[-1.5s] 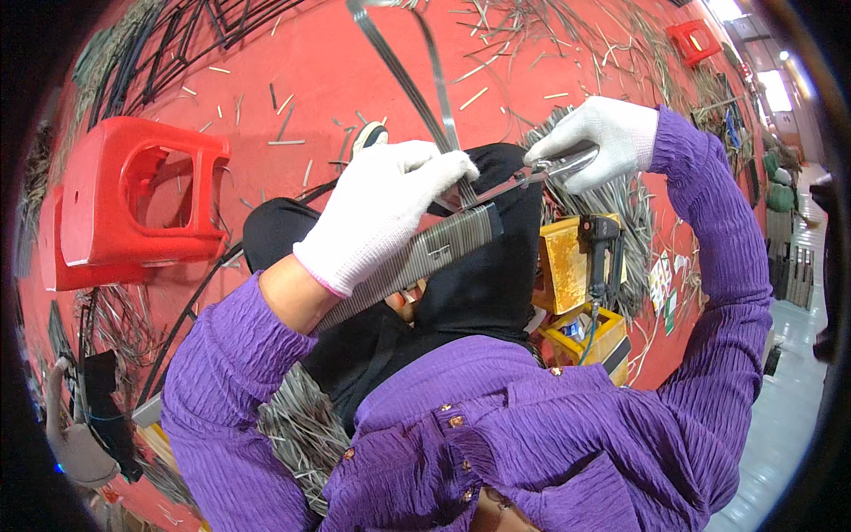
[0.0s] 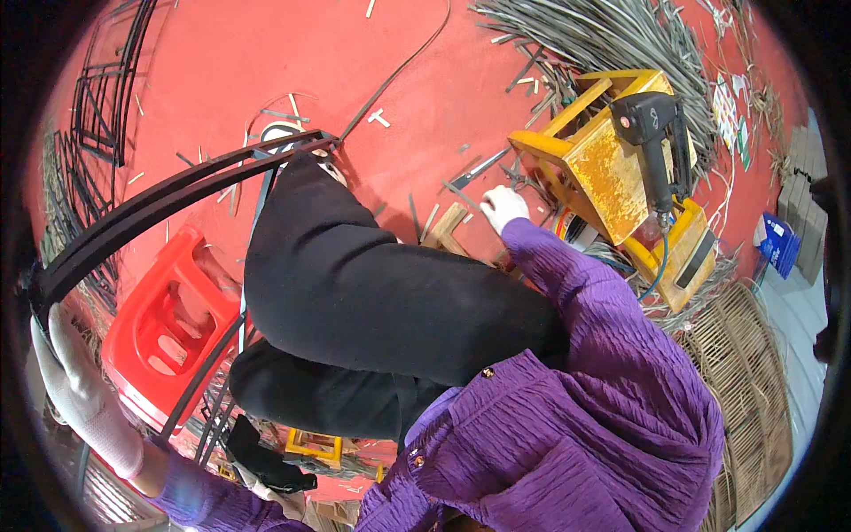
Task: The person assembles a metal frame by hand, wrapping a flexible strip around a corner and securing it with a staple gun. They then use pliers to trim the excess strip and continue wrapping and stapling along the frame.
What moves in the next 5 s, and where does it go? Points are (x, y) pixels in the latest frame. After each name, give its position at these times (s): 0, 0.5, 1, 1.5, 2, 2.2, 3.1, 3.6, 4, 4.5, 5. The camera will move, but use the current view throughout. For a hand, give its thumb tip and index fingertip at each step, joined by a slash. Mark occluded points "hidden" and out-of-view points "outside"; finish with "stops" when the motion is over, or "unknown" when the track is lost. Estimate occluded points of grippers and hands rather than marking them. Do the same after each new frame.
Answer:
black metal frame partly wrapped in gray strip: (60, 277) (57, 296) (61, 288) (134, 445) (123, 416) (121, 406) (123, 432) (121, 420) (123, 426) (138, 425) (277, 526)
black pneumatic staple gun: (653, 140) (653, 140) (653, 140) (653, 140) (653, 140) (652, 123) (336, 184) (267, 183) (275, 168) (511, 101) (631, 152)
short dark flat strip: (414, 215) (400, 169) (378, 93) (47, 258) (44, 239) (46, 228) (29, 271) hidden hidden hidden (210, 342)
left hand: (70, 335)/(59, 309) (62, 348)/(53, 323) (94, 303)/(68, 280) (84, 268)/(78, 266) (80, 241)/(76, 245) (86, 233)/(80, 249) (55, 267)/(50, 230) (52, 261)/(46, 219) (48, 270)/(45, 221) (70, 243)/(82, 245) (327, 391)/(298, 357)
right hand: (489, 205)/(497, 183) (411, 204)/(399, 202) (384, 142)/(375, 138) (102, 259)/(112, 240) (480, 127)/(495, 80) (632, 151)/(659, 129) (333, 237)/(301, 204) (300, 236)/(268, 203) (300, 231)/(269, 192) (528, 184)/(518, 134) (629, 164)/(651, 130)

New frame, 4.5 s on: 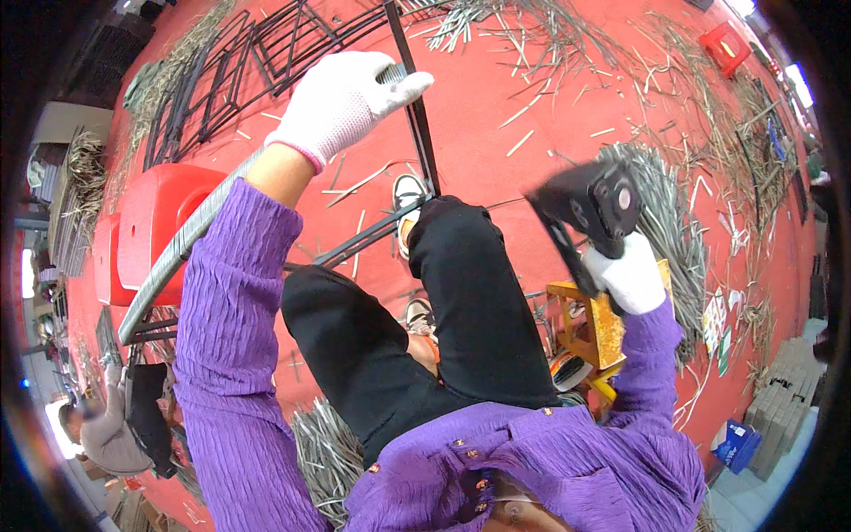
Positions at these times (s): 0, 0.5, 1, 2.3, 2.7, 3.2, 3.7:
black metal frame partly wrapped in gray strip: (223, 194) (218, 407) (347, 413) (381, 431) (389, 432) stops
black pneumatic staple gun: (592, 213) (629, 304) hidden (641, 302) (606, 251) (555, 260) (551, 263)
short dark flat strip: (399, 40) (462, 191) (505, 313) (509, 348) (512, 348) (521, 350) (519, 350)
left hand: (428, 85)/(382, 89) (487, 260)/(476, 240) (527, 361)/(489, 342) (513, 399)/(520, 361) (511, 398)/(517, 361) (524, 401)/(527, 357) (523, 401)/(526, 358)
right hand: (584, 252)/(586, 233) (625, 312)/(646, 292) (495, 332)/(500, 318) (630, 319)/(638, 316) (630, 281)/(658, 300) (582, 304)/(614, 313) (580, 305)/(611, 309)

